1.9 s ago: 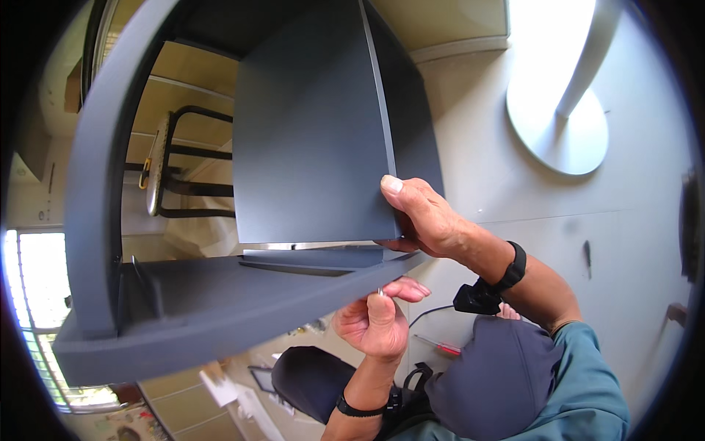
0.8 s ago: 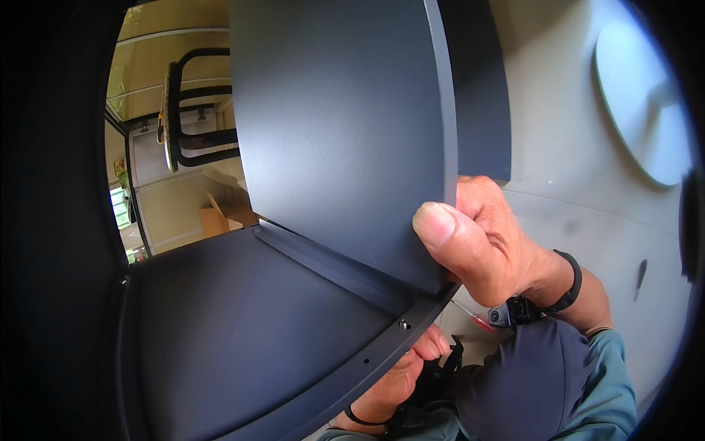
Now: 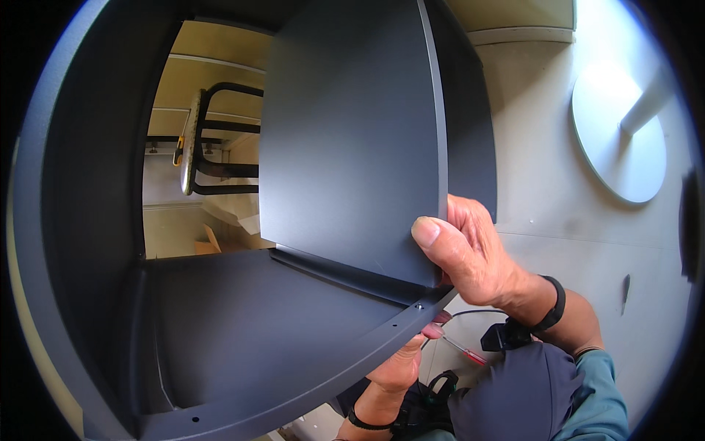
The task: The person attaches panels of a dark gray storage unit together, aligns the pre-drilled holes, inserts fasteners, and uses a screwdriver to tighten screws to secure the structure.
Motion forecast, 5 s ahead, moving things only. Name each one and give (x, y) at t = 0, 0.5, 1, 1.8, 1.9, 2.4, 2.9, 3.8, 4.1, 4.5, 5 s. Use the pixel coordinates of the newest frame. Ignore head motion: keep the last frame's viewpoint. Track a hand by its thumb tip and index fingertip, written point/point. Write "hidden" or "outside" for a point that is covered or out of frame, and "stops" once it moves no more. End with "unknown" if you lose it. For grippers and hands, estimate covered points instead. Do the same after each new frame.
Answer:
dark gray shelf panel: (352, 143) (354, 135) (360, 132) (348, 102) (345, 96) (339, 96) (334, 85) (330, 89) (327, 90) (327, 93) (330, 84)
small silver screw: (420, 308) (417, 287) (420, 292) (404, 302) (407, 299) (403, 283) (381, 297) (360, 297) (361, 296) (361, 294) (360, 290)
left hand: (420, 328)/(423, 318) (418, 323)/(427, 295) (421, 306)/(423, 292) (407, 296)/(401, 303) (405, 296)/(404, 288) (406, 280)/(407, 276) (384, 300)/(385, 288) (364, 305)/(361, 293) (366, 303)/(363, 291) (363, 299)/(360, 288) (363, 296)/(362, 287)
right hand: (419, 225)/(416, 248) (418, 212)/(423, 229) (421, 211)/(438, 234) (400, 214)/(418, 228) (400, 215)/(415, 232) (421, 176)/(388, 190) (384, 218)/(349, 218) (366, 229)/(341, 233) (364, 230)/(341, 234) (364, 226)/(342, 230) (363, 223)/(337, 226)

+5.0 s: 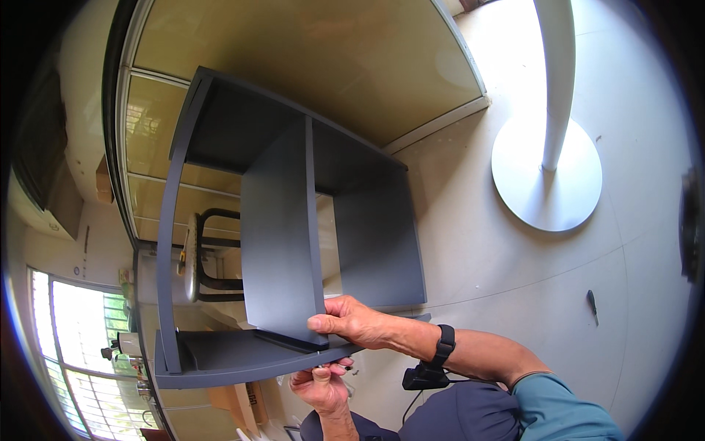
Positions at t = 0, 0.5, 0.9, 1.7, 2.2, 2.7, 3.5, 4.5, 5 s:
dark gray shelf panel: (281, 237) (282, 247) (279, 264) (276, 266) (277, 268) (276, 266) (282, 261) (277, 268) (275, 268)
small silver screw: (321, 364) (324, 361) (324, 363) (324, 368) (332, 372) (330, 372) (333, 364) (322, 336) (321, 335)
left hand: (322, 367)/(324, 362) (325, 361)/(327, 359) (324, 368)/(325, 364) (327, 363)/(303, 359) (332, 370)/(314, 366) (330, 371)/(307, 366) (326, 369)/(312, 366) (324, 347)/(296, 330) (327, 347)/(290, 325)
right hand: (309, 321)/(300, 324) (315, 320)/(306, 322) (315, 315)/(309, 323) (313, 325)/(305, 330) (316, 328)/(312, 340) (314, 329)/(337, 343) (314, 327)/(339, 335) (316, 286)/(325, 309) (312, 287)/(318, 308)

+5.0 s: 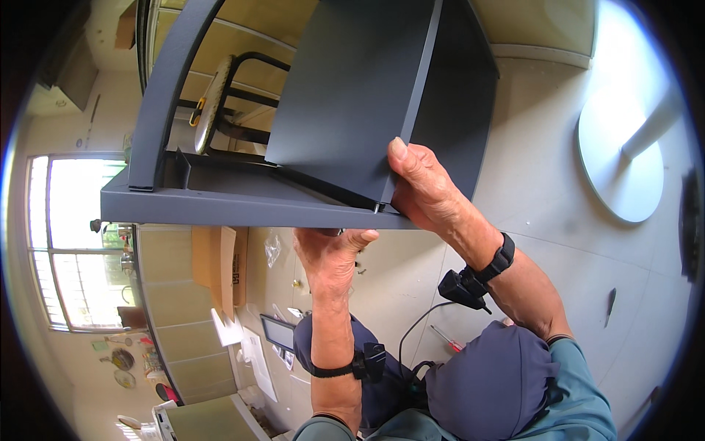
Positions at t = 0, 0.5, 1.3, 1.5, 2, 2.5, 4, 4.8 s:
dark gray shelf panel: (350, 99) (348, 97) (344, 95) (345, 94) (342, 91) (340, 87) (338, 78) (343, 88)
left hand: (385, 228)/(332, 188) (381, 227)/(331, 187) (375, 220)/(320, 187) (367, 212)/(314, 199) (361, 216)/(349, 214) (358, 207)/(347, 207) (368, 212)/(346, 206) (355, 234)/(346, 226)
right hand: (398, 137)/(388, 171) (394, 140)/(391, 174) (387, 144)/(373, 175) (386, 149)/(372, 177) (381, 146)/(360, 169) (377, 149)/(361, 174) (382, 137)/(355, 159) (381, 140)/(360, 164)

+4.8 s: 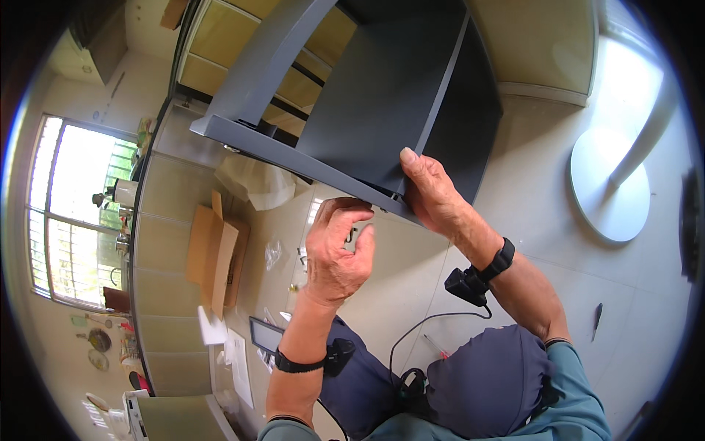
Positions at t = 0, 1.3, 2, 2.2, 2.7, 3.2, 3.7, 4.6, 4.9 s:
dark gray shelf panel: (380, 105) (367, 109) (369, 111) (367, 109) (368, 112) (368, 110) (371, 108) (396, 91) (406, 77)
left hand: (373, 227)/(368, 218) (380, 212)/(368, 209) (377, 211)/(370, 212) (375, 209)/(366, 210) (375, 209)/(365, 208) (376, 207)/(361, 205) (380, 205)/(363, 202) (394, 189)/(380, 192) (401, 183)/(387, 187)
right hand: (406, 151)/(383, 170) (403, 140)/(378, 164) (401, 142)/(377, 165) (401, 142)/(378, 167) (399, 143)/(376, 170) (393, 145)/(370, 168) (396, 147)/(375, 170) (401, 144)/(394, 167) (410, 139)/(408, 168)

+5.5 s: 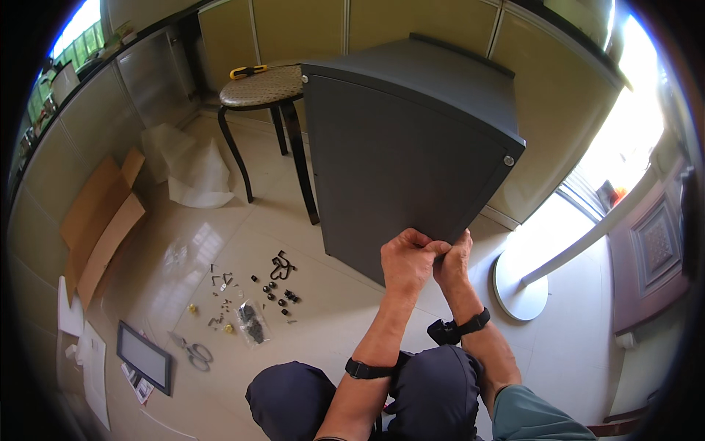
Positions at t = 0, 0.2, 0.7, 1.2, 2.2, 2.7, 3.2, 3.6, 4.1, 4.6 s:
red-handled screwdriver: (380, 397) (380, 397) (380, 397) (380, 397) (380, 397) (381, 404) (383, 391) (360, 304) (359, 281) (403, 286)
left hand: (441, 245)/(430, 245) (443, 246)/(432, 246) (441, 245)/(429, 245) (440, 246)/(429, 245) (331, 354)/(328, 354) (386, 382)/(382, 416) (383, 386)/(380, 393) (355, 295)/(369, 303) (351, 256)/(362, 262) (418, 302)/(407, 283)
right hand: (461, 223)/(443, 218) (465, 221)/(447, 216) (456, 222)/(443, 228) (455, 223)/(444, 236) (464, 208)/(455, 203) (465, 209)/(460, 202) (469, 209)/(459, 205) (466, 211)/(456, 207) (464, 212)/(453, 210) (457, 216)/(444, 222)

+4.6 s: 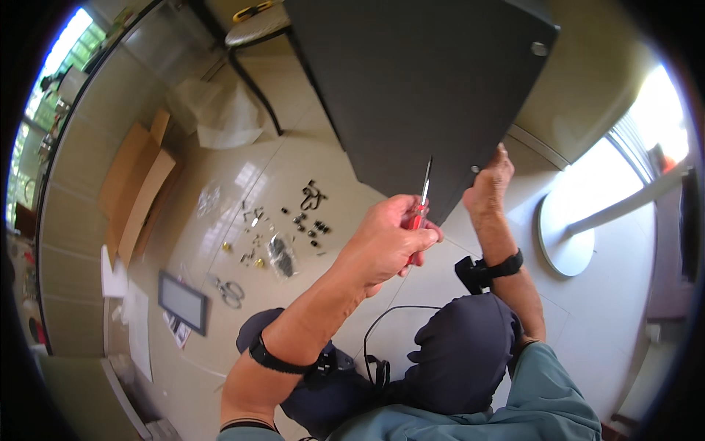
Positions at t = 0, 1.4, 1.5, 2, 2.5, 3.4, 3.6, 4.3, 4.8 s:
dark gray shelf panel: hidden (514, 95) (514, 96) (512, 99) (507, 99) (502, 98) (498, 94) (489, 86) (485, 76)
small silver screw: (475, 169) (479, 168) (480, 169) (482, 170) (484, 169) (489, 170) (480, 168) stops
red-handled screwdriver: (421, 212) (439, 214) (440, 214) (444, 215) (453, 205) (452, 218) (450, 211) (449, 222) (448, 214)
left hand: (443, 234)/(435, 211) (433, 194)/(441, 223) (437, 199)/(439, 221) (444, 198)/(443, 210) (447, 204)/(446, 205) (449, 216)/(458, 194) (444, 219)/(453, 199) (459, 204)/(460, 203) (453, 192)/(449, 193)
right hand: (499, 139)/(483, 144) (492, 142)/(486, 164) (492, 141)/(486, 164) (491, 141)/(484, 164) (490, 142)/(483, 163) (488, 142)/(477, 163) (487, 139)/(473, 160) (483, 139)/(470, 161) (480, 136)/(467, 158)

